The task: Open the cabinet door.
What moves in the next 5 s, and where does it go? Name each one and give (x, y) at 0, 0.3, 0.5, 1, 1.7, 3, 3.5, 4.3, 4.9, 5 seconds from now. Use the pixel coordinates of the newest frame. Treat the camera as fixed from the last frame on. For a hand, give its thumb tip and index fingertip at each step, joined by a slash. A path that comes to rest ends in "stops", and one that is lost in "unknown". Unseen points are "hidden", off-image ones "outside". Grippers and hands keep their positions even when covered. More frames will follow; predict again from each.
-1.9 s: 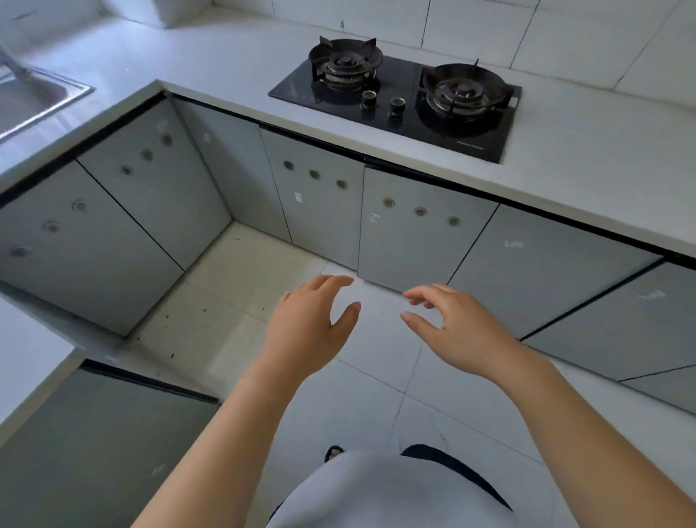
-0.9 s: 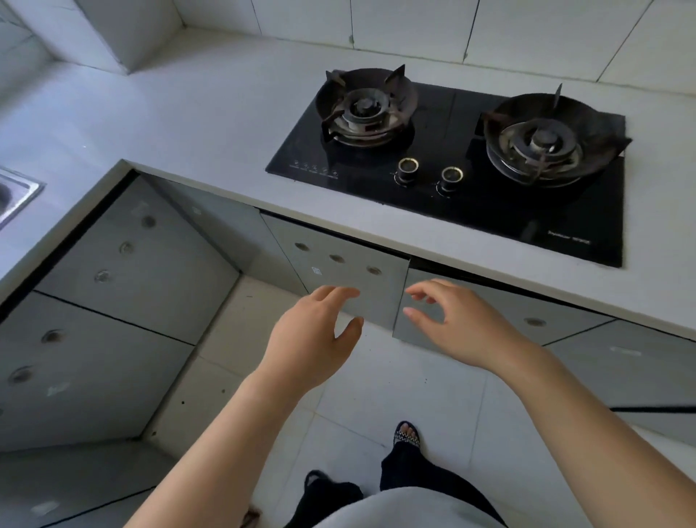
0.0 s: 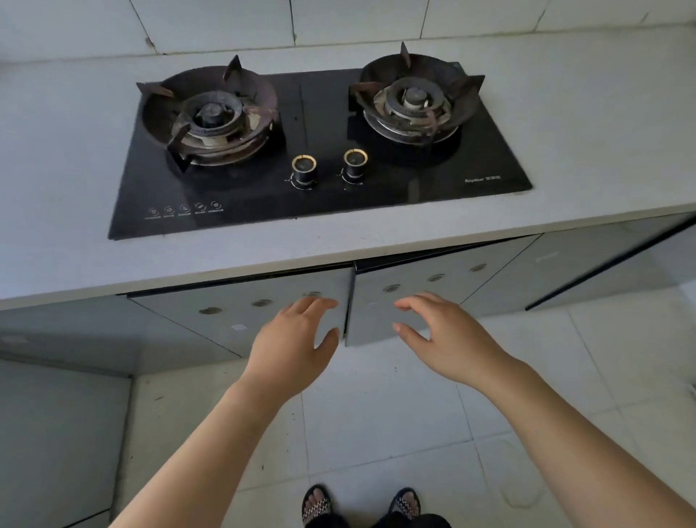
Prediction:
gray cabinet door with three vents: (422, 290) (422, 290) (422, 290) (422, 290) (414, 299) (421, 329) (429, 352) (482, 390) (526, 403) (533, 401)
left hand: (338, 323)/(338, 293) (333, 311)/(334, 288) (335, 306)/(333, 286) (336, 315)/(332, 291) (353, 312)/(351, 292) (384, 345)/(387, 342) (411, 380)/(410, 395) (506, 459)/(516, 453) (566, 459)/(592, 456) (576, 448)/(602, 441)
right hand: (396, 319)/(393, 299) (377, 310)/(376, 291) (374, 310)/(375, 291) (386, 297)/(392, 277) (392, 279)/(404, 262) (430, 311)/(450, 285) (448, 347)/(459, 322) (555, 441)/(557, 421) (655, 461)/(650, 455) (661, 459)/(666, 449)

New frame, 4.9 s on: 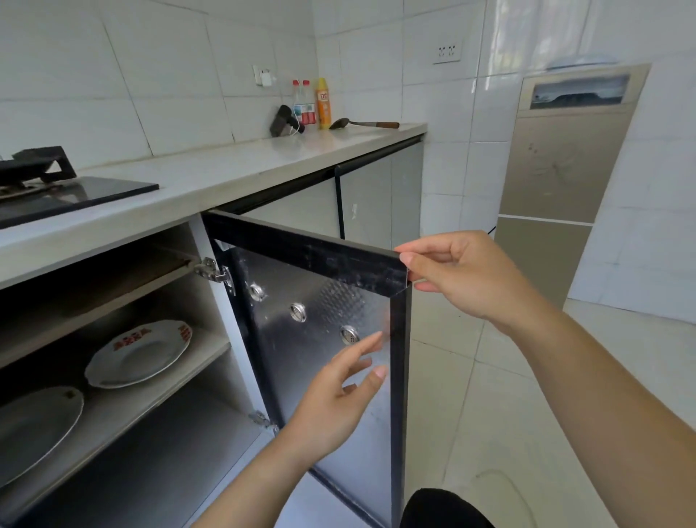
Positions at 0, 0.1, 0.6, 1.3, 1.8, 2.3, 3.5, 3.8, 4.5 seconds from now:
gray cabinet door with three vents: (318, 365) (325, 354) (348, 334) (341, 345) (304, 349) stops
left hand: (385, 367)/(390, 330) (379, 342)/(380, 305) (340, 248)/(332, 213) (329, 244)/(330, 209) (201, 317)/(203, 279) outside outside outside unknown
right hand: (401, 256)/(390, 254) (406, 254)/(398, 243) (423, 238)/(418, 218) (423, 238)/(420, 213) (306, 305)/(303, 280) (9, 440)/(11, 398) outside outside unknown

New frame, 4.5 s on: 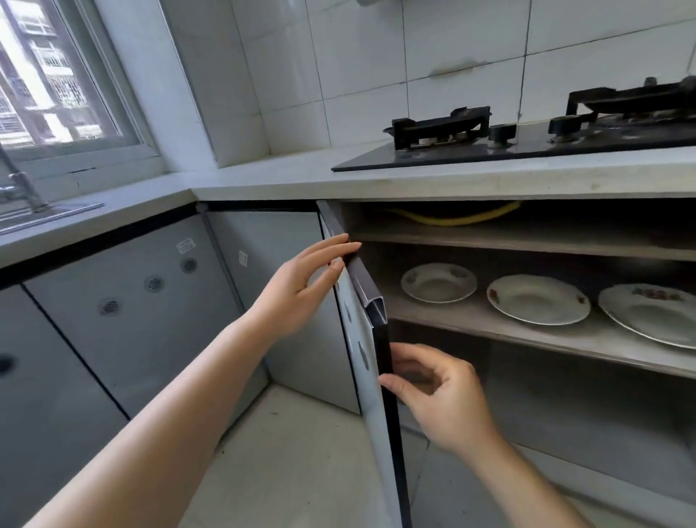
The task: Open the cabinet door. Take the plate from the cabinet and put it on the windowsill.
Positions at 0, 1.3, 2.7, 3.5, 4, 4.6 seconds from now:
gray cabinet door with three vents: (368, 365) (282, 368) (268, 376) (322, 307) stops
left hand: (340, 261)/(361, 246) (216, 310)/(230, 277) (253, 283)/(253, 264) (431, 352)/(423, 340) (433, 345)/(429, 336) (430, 331)/(427, 323)
right hand: (378, 381)/(378, 353) (253, 268)/(251, 245) (314, 282)/(315, 249) (482, 370)/(482, 351) (449, 335)/(453, 327) (443, 306)/(445, 301)

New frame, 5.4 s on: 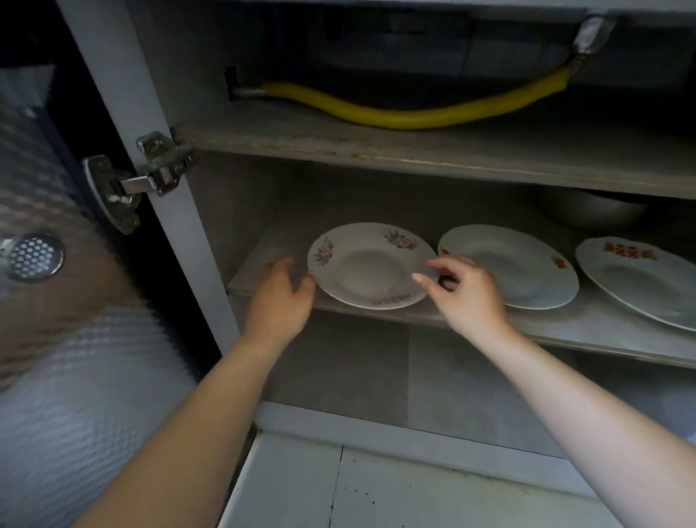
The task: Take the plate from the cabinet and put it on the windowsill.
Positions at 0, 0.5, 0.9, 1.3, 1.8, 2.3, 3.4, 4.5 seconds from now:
white plate with pink and blue flowers: (372, 266) (372, 268) (364, 283) (364, 285) (373, 303) (375, 333) hidden hidden
left hand: (310, 271)/(291, 256) (321, 283)/(326, 261) (310, 296)/(313, 271) (311, 297)/(318, 269) (317, 318)/(314, 278) (313, 347)/(304, 298) unknown
right hand: (414, 276)/(423, 263) (412, 289)/(419, 271) (415, 285)/(424, 264) (413, 293)/(421, 271) (431, 308)/(434, 279) (439, 340)/(448, 305) unknown

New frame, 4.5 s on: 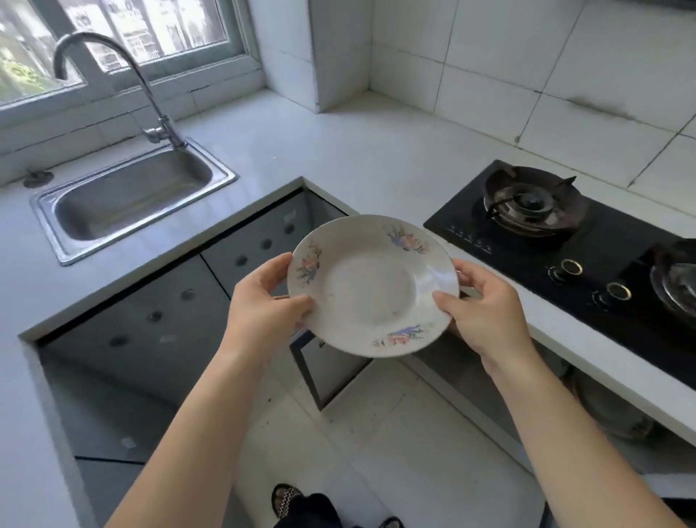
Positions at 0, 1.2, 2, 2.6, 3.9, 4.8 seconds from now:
white plate with pink and blue flowers: (373, 285) (145, 218) (115, 144) (174, 106) (254, 94) (256, 98)
left hand: (314, 302)/(295, 251) (88, 240)/(70, 203) (71, 152)/(55, 120) (139, 112)/(134, 89) (230, 99)/(225, 94) (235, 104)/(230, 98)
right hand: (434, 293)/(440, 261) (199, 210)/(201, 187) (160, 147)/(160, 128) (207, 109)/(207, 92) (274, 93)/(275, 86) (275, 95)/(275, 89)

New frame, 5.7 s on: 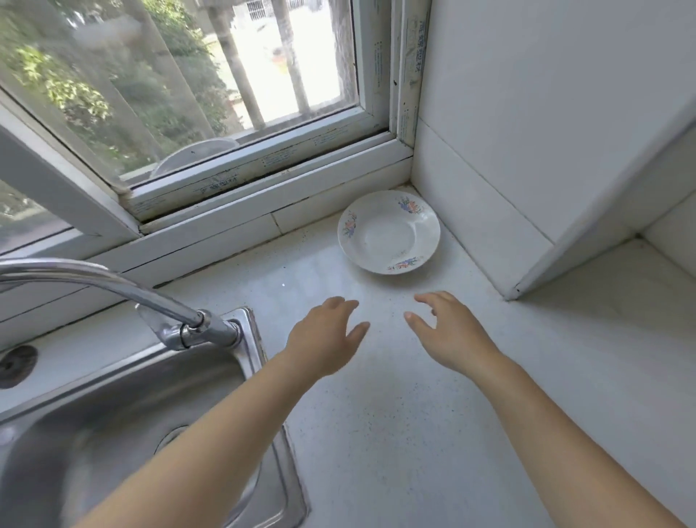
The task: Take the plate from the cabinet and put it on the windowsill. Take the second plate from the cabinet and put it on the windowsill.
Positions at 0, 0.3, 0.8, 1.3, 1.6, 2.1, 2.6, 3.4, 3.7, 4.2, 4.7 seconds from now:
left hand: (366, 318)/(355, 295) (320, 385)/(312, 354) outside outside unknown
right hand: (406, 309)/(413, 291) (373, 394)/(379, 365) outside outside unknown

